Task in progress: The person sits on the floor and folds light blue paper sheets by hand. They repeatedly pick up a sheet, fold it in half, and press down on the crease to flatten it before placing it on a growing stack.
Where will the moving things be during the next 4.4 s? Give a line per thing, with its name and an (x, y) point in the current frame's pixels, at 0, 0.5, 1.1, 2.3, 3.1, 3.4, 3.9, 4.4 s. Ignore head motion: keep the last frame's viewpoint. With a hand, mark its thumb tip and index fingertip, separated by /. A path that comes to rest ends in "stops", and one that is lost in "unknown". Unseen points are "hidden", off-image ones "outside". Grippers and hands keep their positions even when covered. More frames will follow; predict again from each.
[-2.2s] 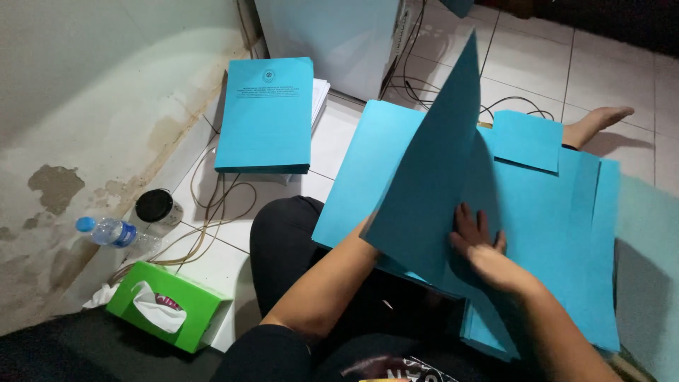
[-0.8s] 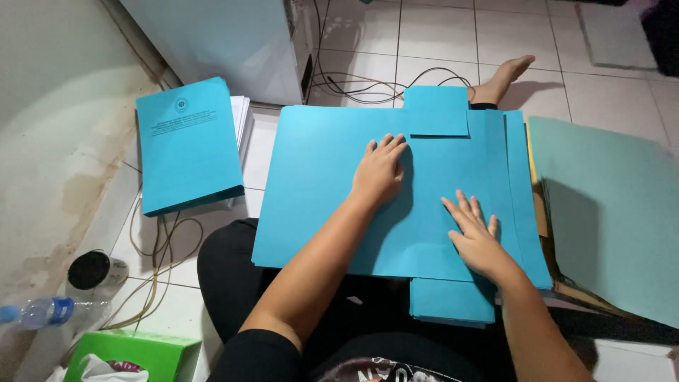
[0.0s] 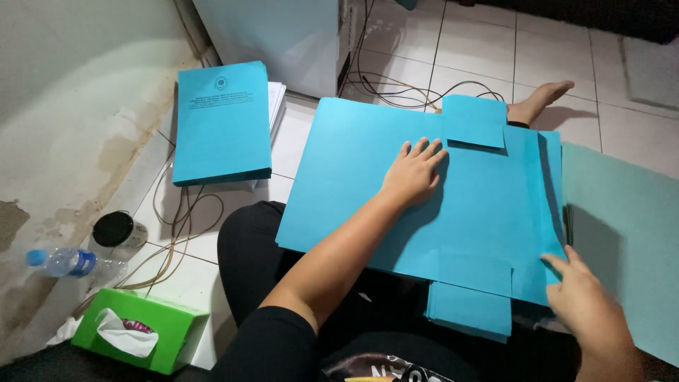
left hand: (439, 173)/(446, 150) (457, 190)/(448, 149) (448, 172)/(440, 141) (440, 167)/(439, 142) (436, 168)/(435, 143) (436, 167)/(432, 144) (430, 165)/(426, 140) (427, 156)/(428, 136)
right hand: (562, 285)/(544, 258) (509, 159)/(527, 134) (506, 229)/(528, 200) (485, 240)/(496, 192) (441, 213)/(444, 179) (445, 152)/(455, 124) (433, 140)/(453, 115) (497, 202)/(529, 177)

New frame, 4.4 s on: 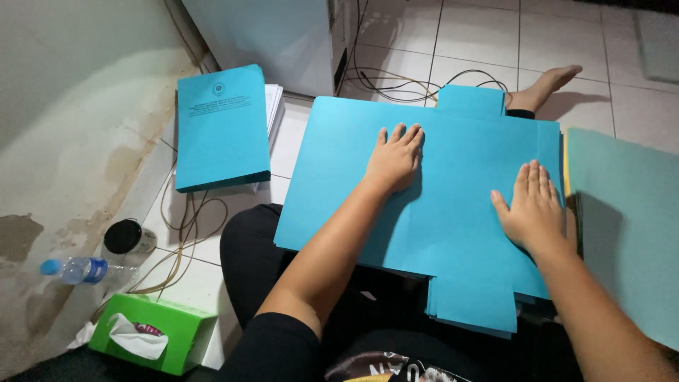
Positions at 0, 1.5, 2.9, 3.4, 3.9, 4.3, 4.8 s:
light blue paper folder: (426, 194) (386, 194) stops
light blue paper folder: (222, 126) (222, 126) (222, 126) (220, 128) (221, 131) (336, 93) (481, 205)
left hand: (420, 150)/(421, 130) (391, 231)/(390, 199) (269, 172)/(261, 162) (258, 161)/(258, 164) (250, 176)/(245, 152) (380, 196)/(394, 181) (397, 179)/(396, 158)
right hand: (495, 193)/(528, 165) (397, 169)/(409, 139) (317, 187)/(318, 159) (318, 187)/(318, 160) (317, 188)/(317, 161) (389, 139)/(376, 130) (534, 232)/(550, 200)

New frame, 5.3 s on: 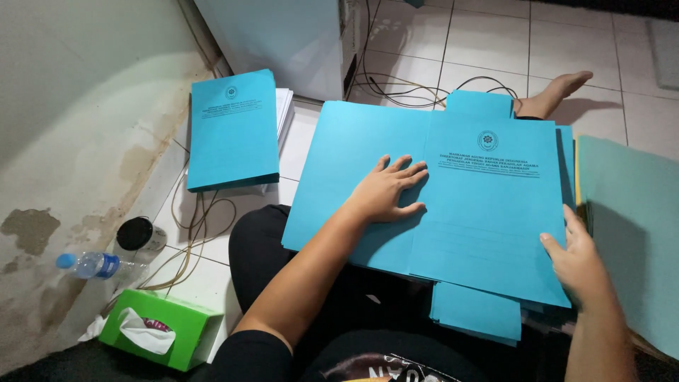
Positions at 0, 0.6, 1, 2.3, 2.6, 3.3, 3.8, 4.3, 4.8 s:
light blue paper folder: (488, 205) (481, 207) (493, 189) (437, 199) (430, 195) (427, 201) (429, 201) stops
left hand: (422, 209)/(427, 171) (424, 209)/(425, 171) (416, 200)/(424, 174) (412, 174)/(414, 150) (417, 180)/(410, 152) (426, 187)/(413, 151) (429, 198)/(432, 165) stops
right hand: (543, 237)/(567, 208) (546, 223)/(572, 206) (636, 204)/(597, 201) (417, 204)/(422, 173) (424, 173)/(428, 145) (529, 286)/(516, 239) (552, 277)/(540, 241) (514, 221)/(537, 190) (521, 142)/(541, 119)

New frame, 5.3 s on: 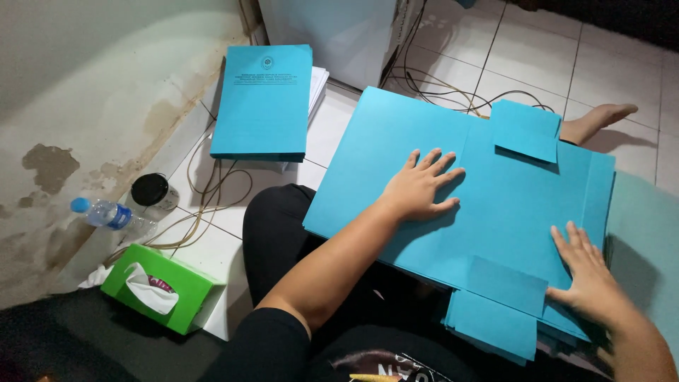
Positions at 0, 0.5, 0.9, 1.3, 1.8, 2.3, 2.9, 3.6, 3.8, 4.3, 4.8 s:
light blue paper folder: (463, 207) (460, 208) (459, 205) (461, 203) (462, 206) (459, 202) (460, 209) (461, 207) (456, 206) (447, 211) (427, 225)
stack of unfolded blue folders: (463, 213) (463, 213) (463, 213) (463, 213) (463, 213) (463, 213) (463, 213) (461, 211) (456, 210) (447, 216) (428, 230)
left hand: (458, 202)/(464, 169) (456, 204)/(462, 170) (458, 205)/(464, 172) (458, 205)/(464, 172) (457, 203)/(462, 169) (457, 193)/(464, 166) (476, 146)/(474, 117) (352, 160)/(320, 145) (356, 162)/(328, 153) (350, 181)/(343, 178) (300, 213)/(304, 196)
right hand: (542, 293)/(554, 227) (433, 310)/(444, 243) (486, 242)/(509, 206) (487, 135)/(522, 122) (496, 131)/(517, 119) (540, 207)/(580, 194) (539, 208)/(581, 196) (570, 204)/(613, 217) (568, 206)/(589, 226) (567, 207)/(586, 228) (573, 206)/(620, 222)

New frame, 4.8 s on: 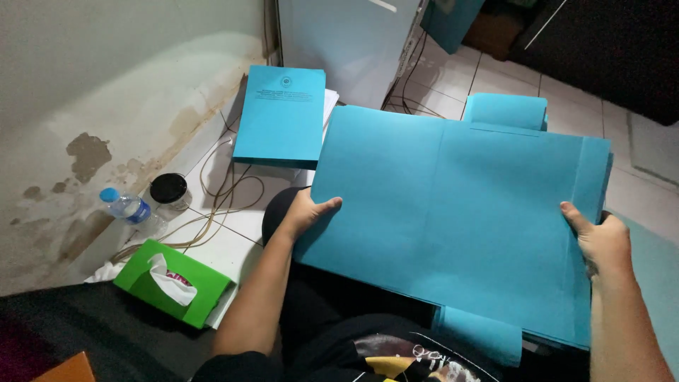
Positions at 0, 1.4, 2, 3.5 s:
light blue paper folder: (446, 218) (442, 221) (436, 214) (446, 195)
stack of unfolded blue folders: (446, 222) (441, 226) (435, 219) (443, 201)
left hand: (341, 201)/(335, 191) (327, 203)/(321, 195) (341, 195)/(330, 188) (368, 159)/(355, 162)
right hand: (560, 203)/(594, 218) (556, 207)/(577, 214) (534, 205)/(544, 209) (528, 190)/(536, 205)

